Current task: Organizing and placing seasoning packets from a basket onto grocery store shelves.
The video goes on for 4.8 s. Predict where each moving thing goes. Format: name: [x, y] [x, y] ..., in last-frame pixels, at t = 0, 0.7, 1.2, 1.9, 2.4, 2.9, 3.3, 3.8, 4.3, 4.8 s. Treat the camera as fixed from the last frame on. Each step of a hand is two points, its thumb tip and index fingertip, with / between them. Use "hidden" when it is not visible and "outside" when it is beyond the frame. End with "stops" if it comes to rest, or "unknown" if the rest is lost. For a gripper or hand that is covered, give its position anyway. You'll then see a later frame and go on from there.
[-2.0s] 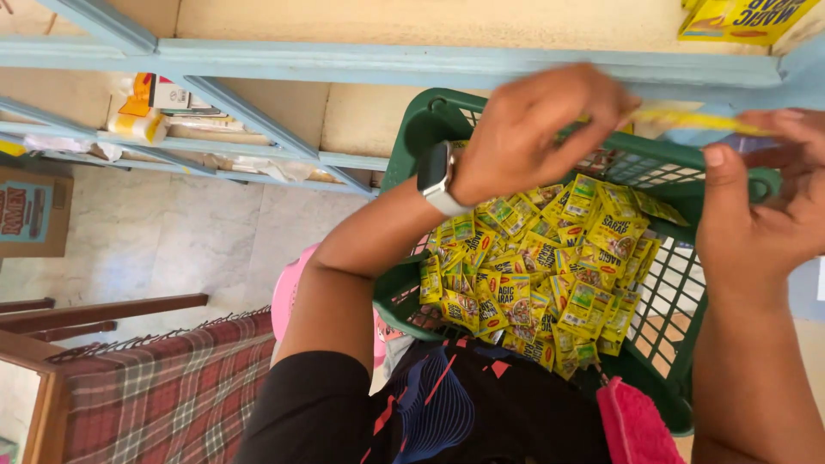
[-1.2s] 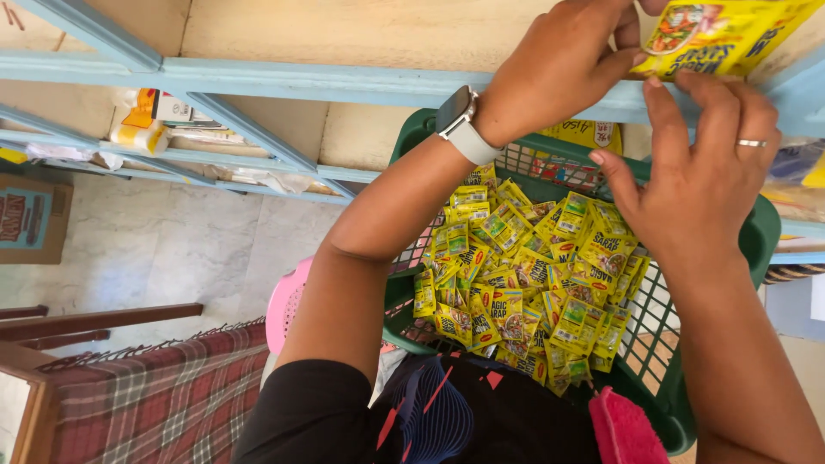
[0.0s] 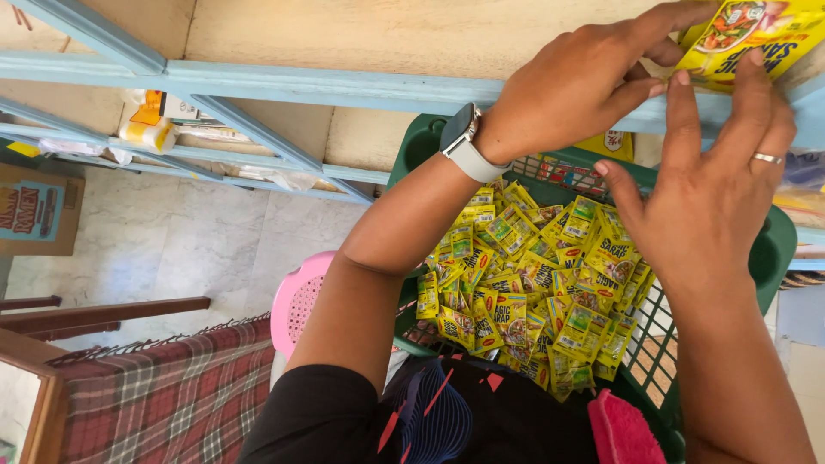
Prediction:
yellow Magic Sarap seasoning packet: [741, 41] [753, 40] [750, 57] hidden hidden hidden hidden [771, 106] stops
yellow Magic Sarap seasoning packet: hidden hidden hidden hidden hidden hidden [593, 238] [665, 203] [703, 62] [718, 63]
left hand: [653, 84]/outside [660, 99]/[723, 5] [647, 99]/[697, 25] [534, 240]/[549, 231] [570, 254]/[575, 245] [562, 249]/[568, 245] [567, 246]/[572, 237] [629, 210]/[645, 176] [659, 68]/[660, 41] [658, 75]/[648, 59]
right hand: [609, 173]/[686, 97] [608, 176]/[685, 99] [615, 192]/[683, 122] [583, 276]/[582, 249] [587, 269]/[587, 243] [597, 259]/[602, 236] [605, 250]/[615, 213] [696, 224]/[718, 217] [711, 177]/[738, 154] [623, 180]/[676, 116]

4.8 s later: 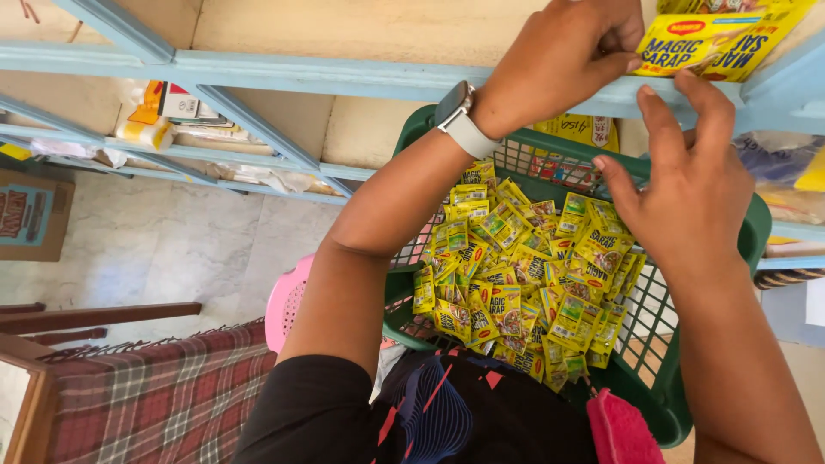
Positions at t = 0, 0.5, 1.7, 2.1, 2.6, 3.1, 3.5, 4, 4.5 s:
yellow Magic Sarap seasoning packet: [683, 46] [716, 39] [720, 26] [733, 14] [719, 22] hidden hidden hidden hidden
yellow Magic Sarap seasoning packet: hidden hidden hidden hidden hidden hidden hidden [557, 222] [601, 224]
left hand: [630, 60]/[620, 45] [666, 61]/[660, 39] [685, 47]/[679, 15] [702, 33]/[690, 11] [681, 30]/[663, 28] [580, 229]/[584, 216] [529, 227]/[545, 206] [547, 216]/[534, 209] [577, 231]/[573, 219]
right hand: [600, 162]/[646, 97] [610, 158]/[682, 73] [618, 138]/[689, 54] [635, 130]/[713, 59] [623, 131]/[703, 56] [587, 239]/[604, 232] [566, 260]/[572, 240] [587, 251]/[599, 232] [628, 228]/[644, 227]

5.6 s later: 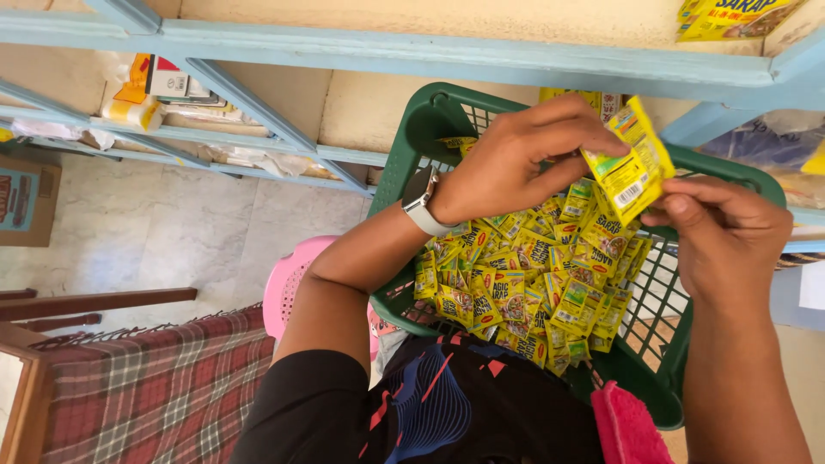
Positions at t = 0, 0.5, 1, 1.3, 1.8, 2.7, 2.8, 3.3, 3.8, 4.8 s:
yellow Magic Sarap seasoning packet: [628, 161] [746, 14] outside outside [757, 14] hidden hidden hidden hidden hidden
yellow Magic Sarap seasoning packet: hidden hidden hidden hidden hidden hidden hidden [577, 183] [628, 174] outside
left hand: [583, 163]/[619, 142] [685, 28]/outside outside outside unknown
right hand: [673, 201]/[671, 194] [697, 124]/[736, 114] [684, 131]/[692, 137] [677, 134]/[681, 140] [642, 152]/[650, 151] [578, 242]/[580, 199] [579, 240]/[581, 198] [582, 240]/[593, 189] [641, 195]/[642, 187] [780, 44]/[790, 14]

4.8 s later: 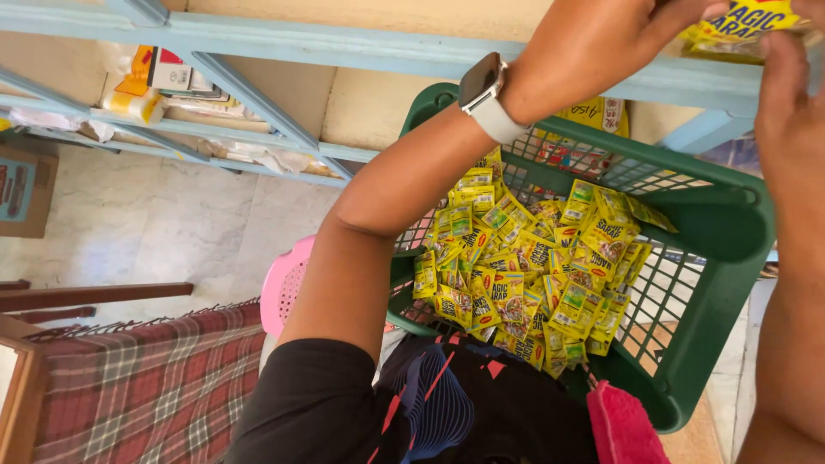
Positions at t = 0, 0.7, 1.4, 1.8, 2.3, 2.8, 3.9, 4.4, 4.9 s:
yellow Magic Sarap seasoning packet: [745, 23] [747, 16] [759, 18] [716, 66] hidden hidden hidden hidden hidden
yellow Magic Sarap seasoning packet: hidden hidden hidden hidden hidden hidden [596, 238] [737, 122] [745, 26]
left hand: [713, 10]/outside [726, 4]/outside [724, 24]/outside [590, 234]/[599, 219] [536, 220]/[542, 216] [538, 232]/[542, 219] [579, 234]/[621, 210] [697, 130]/[709, 92] [706, 10]/outside
right hand: [768, 76]/[777, 48] [669, 129]/[710, 82] [676, 151]/[714, 106] [568, 238]/[579, 211] [580, 257]/[583, 222] [578, 260]/[579, 221] [613, 249]/[589, 225] [767, 162]/[729, 138] [729, 107]/[782, 61]

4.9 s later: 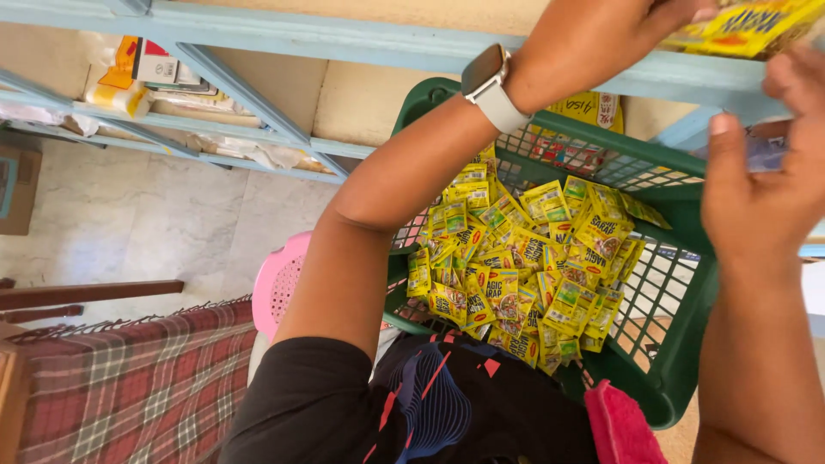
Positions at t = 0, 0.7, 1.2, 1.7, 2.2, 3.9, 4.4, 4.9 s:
yellow Magic Sarap seasoning packet: [741, 26] [760, 2] outside hidden hidden hidden hidden hidden
left hand: [700, 9]/outside [692, 41]/[679, 21] [689, 49]/[687, 30] unknown
right hand: [723, 114]/[779, 65] [661, 138]/[727, 71] [650, 138]/[730, 69] [652, 171]/[677, 143] [568, 259]/[571, 222] [716, 170]/[735, 139] [630, 161]/[709, 93] [642, 118]/[788, 13]

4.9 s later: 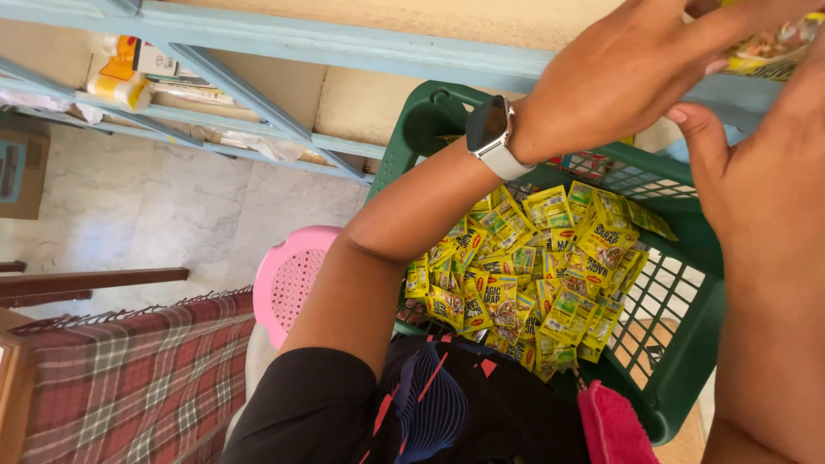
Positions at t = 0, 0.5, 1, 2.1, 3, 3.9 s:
yellow Magic Sarap seasoning packet: [771, 49] [769, 26] [750, 35] hidden hidden hidden
left hand: [712, 67]/[768, 2] [714, 64]/outside [740, 99]/outside [727, 51]/[709, 16] [521, 216]/[530, 207] [530, 217]/[530, 219]
right hand: [668, 127]/[820, 31] [673, 134]/[801, 50] [648, 131]/[777, 55] [649, 169]/[696, 114] [585, 243]/[592, 207] [587, 234]/[583, 212]

